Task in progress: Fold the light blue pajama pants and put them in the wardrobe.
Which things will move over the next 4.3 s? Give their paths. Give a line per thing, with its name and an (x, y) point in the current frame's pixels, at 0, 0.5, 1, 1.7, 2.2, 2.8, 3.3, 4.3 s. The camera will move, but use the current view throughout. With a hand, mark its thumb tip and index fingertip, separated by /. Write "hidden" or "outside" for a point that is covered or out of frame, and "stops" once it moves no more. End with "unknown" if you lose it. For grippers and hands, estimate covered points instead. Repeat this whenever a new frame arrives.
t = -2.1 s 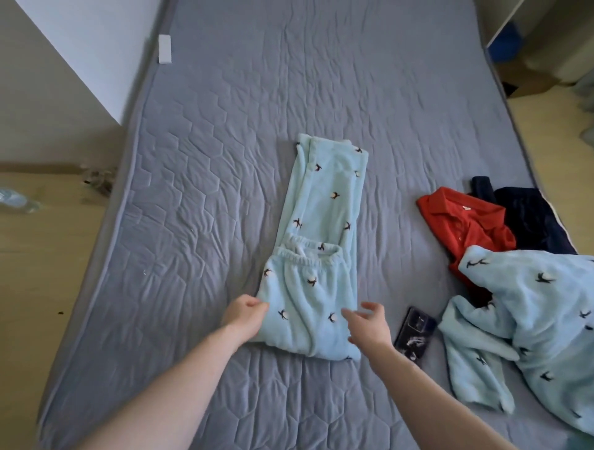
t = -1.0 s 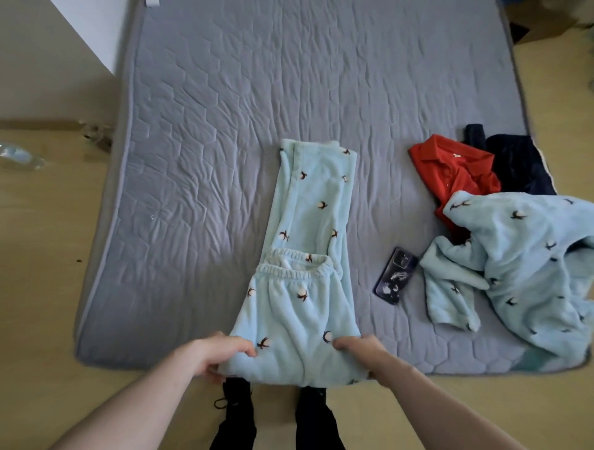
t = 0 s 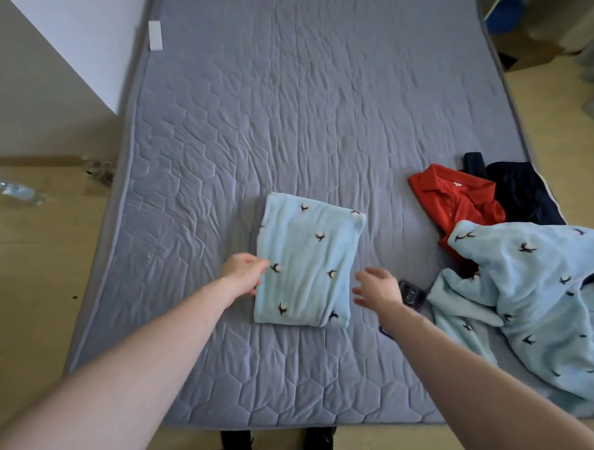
light blue pajama pants: (306, 262) (306, 262) (313, 276) (310, 291) (251, 327) hidden hidden hidden
left hand: (267, 263)/(265, 269) (311, 219)/(298, 193) (314, 253)/(293, 229) (294, 277)/(282, 271) (195, 309)/(205, 307) unknown
right hand: (357, 275)/(364, 271) (307, 318)/(316, 330) (336, 323)/(335, 318) (348, 314)/(357, 310) (329, 297)/(338, 290) outside unknown

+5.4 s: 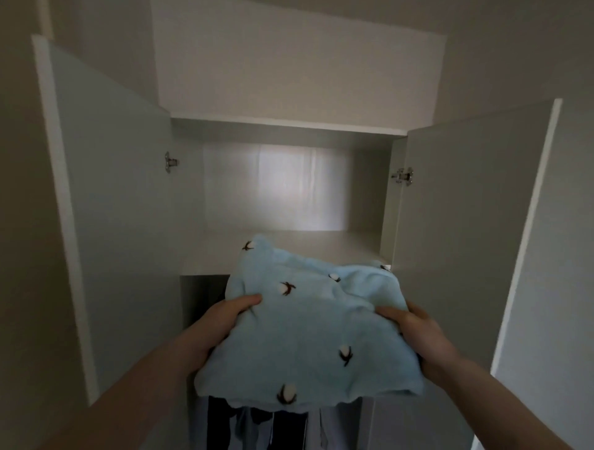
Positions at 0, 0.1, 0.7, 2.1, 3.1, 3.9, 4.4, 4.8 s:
light blue pajama pants: (311, 329) (305, 301) (274, 238) (248, 233) (246, 225) (242, 223) (246, 226) (246, 226)
left hand: (263, 295)/(265, 303) (264, 272)/(266, 282) (252, 215)/(252, 228) (253, 248)/(247, 233) (249, 238)/(242, 229) (247, 232)/(235, 232) (266, 246)/(262, 227) (334, 269)/(341, 255)
right hand: (375, 310)/(374, 301) (362, 287)/(362, 281) (306, 228)/(308, 227) (261, 242)/(266, 233) (256, 233)/(262, 226) (264, 242)/(268, 230) (274, 256)/(283, 242) (352, 279)/(361, 260)

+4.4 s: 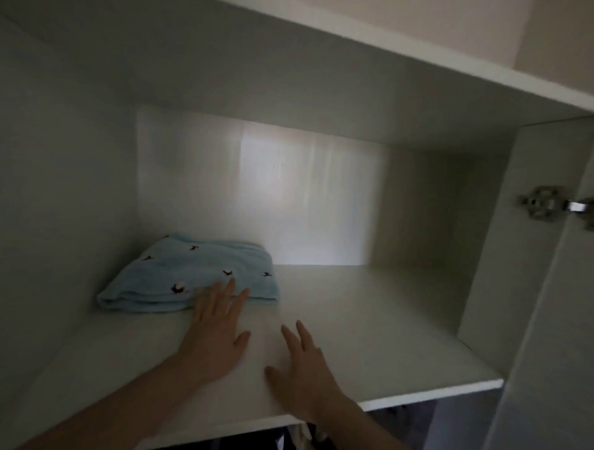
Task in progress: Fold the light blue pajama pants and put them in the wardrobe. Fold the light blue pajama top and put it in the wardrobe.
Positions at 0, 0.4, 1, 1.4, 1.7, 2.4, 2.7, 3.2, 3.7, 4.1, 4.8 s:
left hand: (249, 330)/(243, 286) outside/(480, 439) unknown
right hand: (267, 363)/(285, 322) outside unknown

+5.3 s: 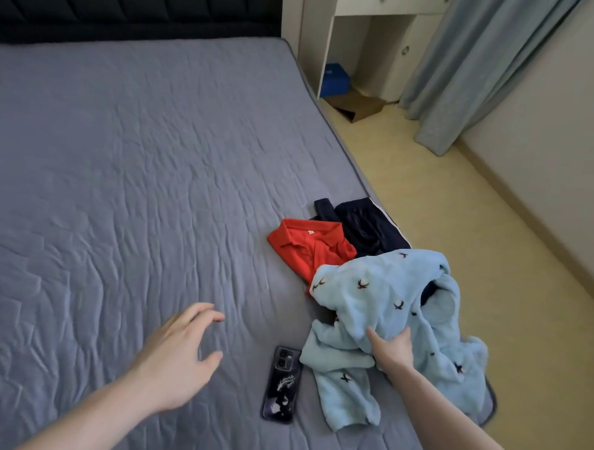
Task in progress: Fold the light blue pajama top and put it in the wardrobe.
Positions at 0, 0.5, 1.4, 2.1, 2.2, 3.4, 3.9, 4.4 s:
light blue pajama top: (394, 325) (395, 321) (367, 331) hidden hidden hidden hidden hidden
left hand: (223, 348)/(224, 314) (222, 344)/(223, 312) (232, 434)/(238, 370) unknown
right hand: (366, 326)/(398, 326) (357, 320)/(399, 323) (484, 320)/(498, 325) unknown

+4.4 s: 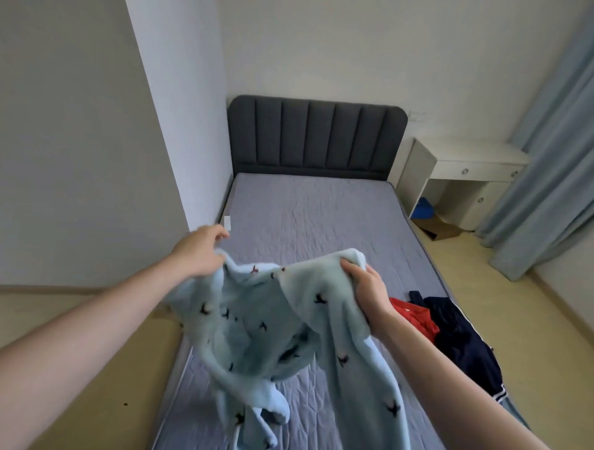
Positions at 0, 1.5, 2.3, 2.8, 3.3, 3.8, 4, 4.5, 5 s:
light blue pajama top: (288, 325) (280, 300) (286, 328) (280, 348) (287, 335) (295, 163) (293, 132) (280, 275) (284, 348)
left hand: (221, 256)/(226, 241) (284, 191)/(291, 204) (148, 253)/(155, 258) (161, 289)/(164, 298) (198, 287)/(196, 291) (168, 71)/(169, 76) (149, 36)/(152, 44) (185, 288)/(196, 289) (203, 415)/(198, 418)
right hand: (341, 263)/(334, 264) (310, 364)/(313, 364) (374, 310)/(379, 317) (376, 314)/(375, 317) (378, 288)/(385, 293) (424, 91)/(416, 93) (438, 70)/(427, 65) (364, 274)/(358, 271) (338, 397)/(333, 397)

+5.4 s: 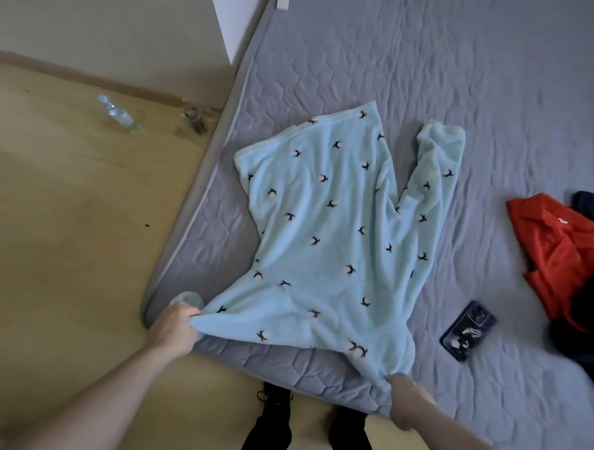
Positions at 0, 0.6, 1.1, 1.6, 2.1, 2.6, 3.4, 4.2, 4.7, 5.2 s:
light blue pajama top: (329, 246) (340, 232) (347, 234) (372, 219) (389, 221) (357, 220) (384, 212) (376, 221) (376, 213) (381, 217)
left hand: (186, 329)/(193, 336) (257, 307)/(290, 296) (271, 253)/(272, 245) (397, 169)/(410, 169) (398, 195)/(404, 174) (301, 201)/(277, 206) (380, 129)/(360, 112) (379, 220)/(331, 201) (376, 221)/(328, 202) (381, 225)/(330, 199)
right hand: (393, 400)/(382, 376) (286, 319)/(286, 299) (365, 292)/(366, 302) (448, 269)/(436, 272) (467, 245)/(473, 245) (369, 255)/(374, 236) (407, 219)/(409, 213) (449, 200)/(462, 198) (438, 169)/(458, 174) (442, 192)/(446, 195)

